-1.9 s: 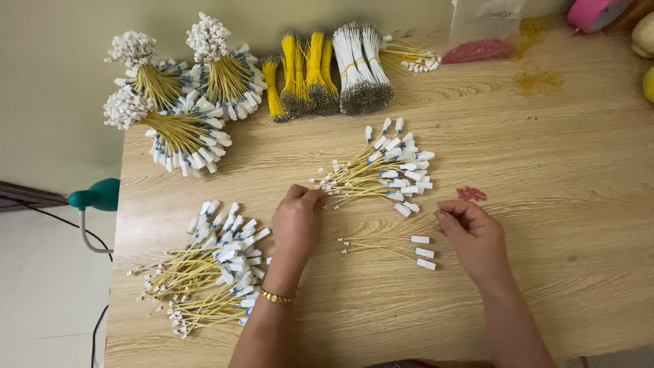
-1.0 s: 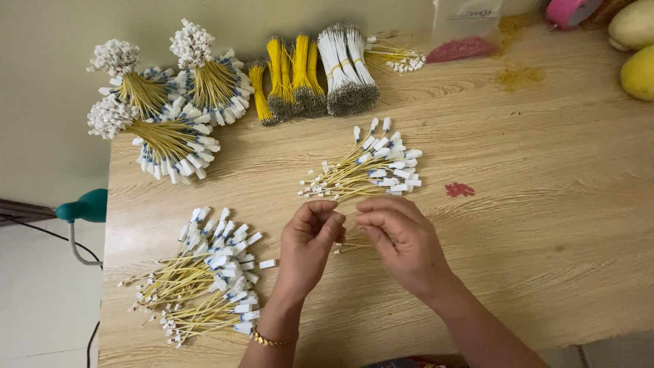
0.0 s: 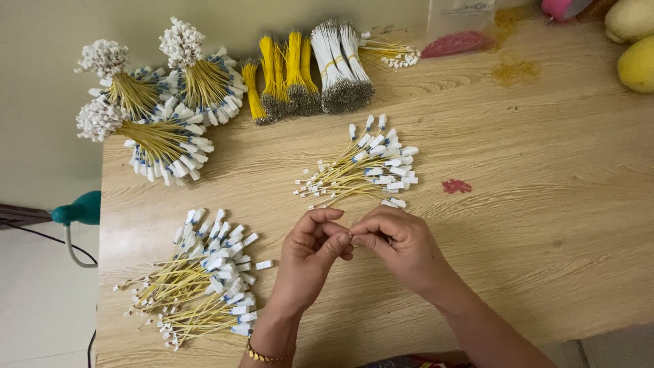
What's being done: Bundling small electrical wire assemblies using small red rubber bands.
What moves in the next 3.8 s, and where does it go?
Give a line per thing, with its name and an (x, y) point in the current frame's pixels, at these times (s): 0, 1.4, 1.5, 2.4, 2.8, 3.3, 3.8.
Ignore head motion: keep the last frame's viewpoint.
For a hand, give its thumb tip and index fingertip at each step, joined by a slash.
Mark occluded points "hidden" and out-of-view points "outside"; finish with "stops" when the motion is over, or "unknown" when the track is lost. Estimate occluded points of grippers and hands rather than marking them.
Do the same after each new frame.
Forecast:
yellow wire assembly with white connectors: (352, 235) (356, 240) (356, 241) (355, 239) (354, 243) (376, 233) (373, 232)
left hand: (343, 237)/(341, 216) (349, 240)/(346, 219) (348, 241)/(345, 219) (348, 240)/(345, 221) (345, 249)/(344, 224) (334, 240)/(328, 230) (320, 208)/(312, 199)
right hand: (356, 238)/(356, 232) (365, 245)/(359, 239) (362, 245)/(358, 239) (360, 247)/(357, 240) (362, 248)/(354, 240) (449, 191)/(454, 184) (449, 181)/(450, 180)

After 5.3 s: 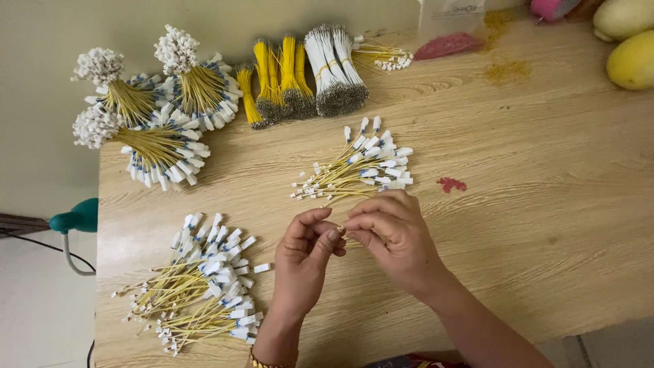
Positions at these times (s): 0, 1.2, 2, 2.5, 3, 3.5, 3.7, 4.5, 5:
yellow wire assembly with white connectors: (344, 229) (352, 241) (381, 219) stops
yellow wire assembly with white connectors: hidden hidden hidden hidden (359, 191) (342, 196) (334, 200) (330, 227) (330, 229)
left hand: (333, 233)/(331, 214) (339, 244)/(333, 211) (313, 208)/(310, 198) (306, 193)/(298, 194) (318, 220)/(317, 207) (304, 215)/(305, 208) (294, 217)/(297, 209) (319, 227)/(325, 228) (323, 229)/(325, 219)
right hand: (348, 235)/(349, 228) (354, 247)/(349, 242) (416, 203)/(412, 196) (456, 190)/(459, 186) (445, 174)/(448, 178) (446, 182)/(451, 180) (421, 203)/(415, 197) (340, 233)/(337, 223) (336, 231)/(336, 225)

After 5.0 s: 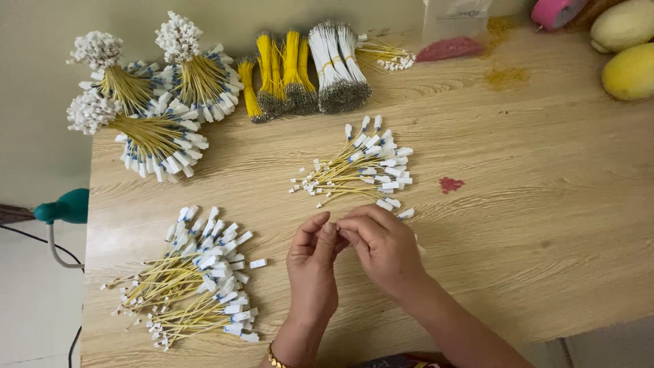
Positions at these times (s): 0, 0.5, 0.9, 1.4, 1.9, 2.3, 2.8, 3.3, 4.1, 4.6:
yellow wire assembly with white connectors: (338, 227) (341, 231) (352, 229) (381, 237) (370, 239) (370, 239) (370, 239) (370, 239) (370, 239) hidden
yellow wire assembly with white connectors: hidden hidden hidden hidden hidden hidden hidden hidden (362, 222) (346, 223)
left hand: (328, 227)/(329, 217) (331, 228)/(332, 216) (339, 231)/(337, 214) (334, 235)/(333, 228) (319, 193)/(314, 184) (326, 189)/(324, 185) (320, 190)/(318, 188) (327, 188)/(323, 186) (326, 217)/(329, 209) (335, 228)/(329, 209)
right hand: (343, 230)/(343, 223) (344, 235)/(344, 229) (358, 234)/(360, 229) (430, 201)/(429, 195) (445, 186)/(449, 182) (460, 185)/(462, 185) (455, 189)/(454, 183) (458, 188)/(458, 185) (415, 203)/(408, 198) (354, 231)/(351, 223)

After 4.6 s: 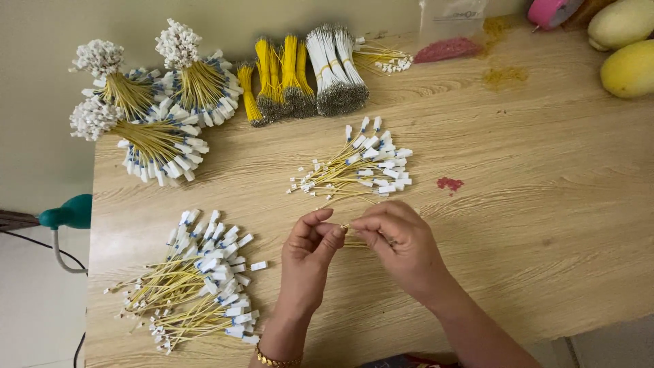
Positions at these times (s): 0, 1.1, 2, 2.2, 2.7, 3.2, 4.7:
yellow wire assembly with white connectors: (348, 227) (350, 238) (359, 242) (365, 243) (366, 243) (358, 245) (353, 240)
left hand: (338, 232)/(332, 213) (346, 241)/(341, 219) (342, 246)/(339, 224) (337, 243)/(337, 222) (339, 243)/(339, 221) (344, 245)/(340, 222) (341, 243)/(336, 226)
right hand: (357, 234)/(354, 227) (354, 244)/(350, 236) (354, 249)/(348, 242) (354, 248)/(346, 240) (357, 249)/(350, 242) (352, 252)/(348, 242) (361, 245)/(358, 237)

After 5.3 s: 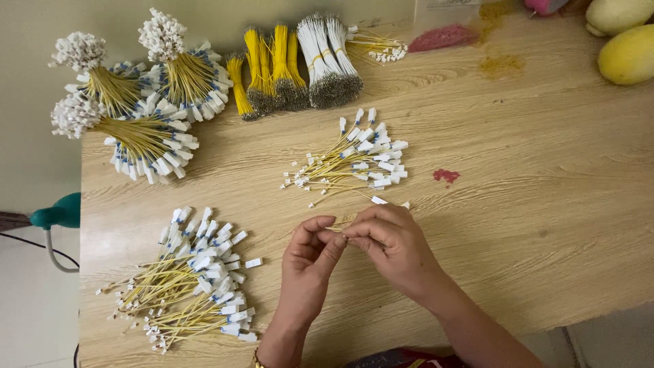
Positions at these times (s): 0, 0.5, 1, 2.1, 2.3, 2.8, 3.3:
yellow wire assembly with white connectors: (346, 191) (346, 191) (346, 191) (346, 191) (351, 193) (351, 199) (347, 212)
left hand: (340, 241)/(334, 221) (342, 243)/(337, 223) (339, 248)/(332, 221) (314, 203)/(310, 196) (319, 207)/(313, 205) (319, 215)/(318, 213) (324, 226)/(327, 218)
right hand: (353, 241)/(349, 233) (350, 242)/(349, 236) (353, 249)/(350, 244) (454, 184)/(459, 183) (452, 184)/(462, 183) (434, 196)/(435, 193) (354, 232)/(347, 227)

